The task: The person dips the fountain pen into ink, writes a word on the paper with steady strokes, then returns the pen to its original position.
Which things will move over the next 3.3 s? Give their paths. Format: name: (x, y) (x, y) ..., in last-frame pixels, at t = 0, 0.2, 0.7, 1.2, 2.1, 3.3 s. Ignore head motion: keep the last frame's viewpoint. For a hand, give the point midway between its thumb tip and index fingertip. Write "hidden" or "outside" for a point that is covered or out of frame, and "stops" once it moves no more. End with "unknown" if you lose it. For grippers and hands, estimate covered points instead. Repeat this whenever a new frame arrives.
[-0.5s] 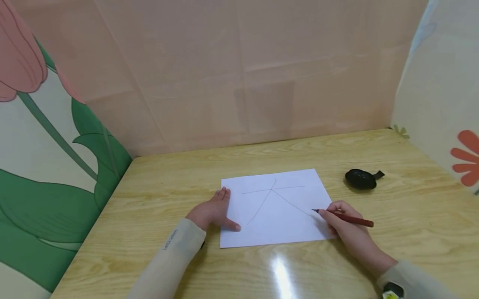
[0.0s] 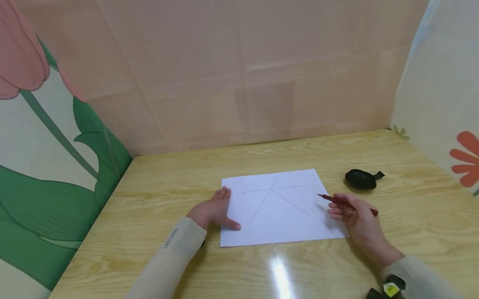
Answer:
dark red fountain pen: (348, 204) (354, 199) (365, 183) (389, 178) (386, 180) (383, 182)
right hand: (348, 194) (356, 190) (376, 185) (398, 178) (399, 181) (397, 188)

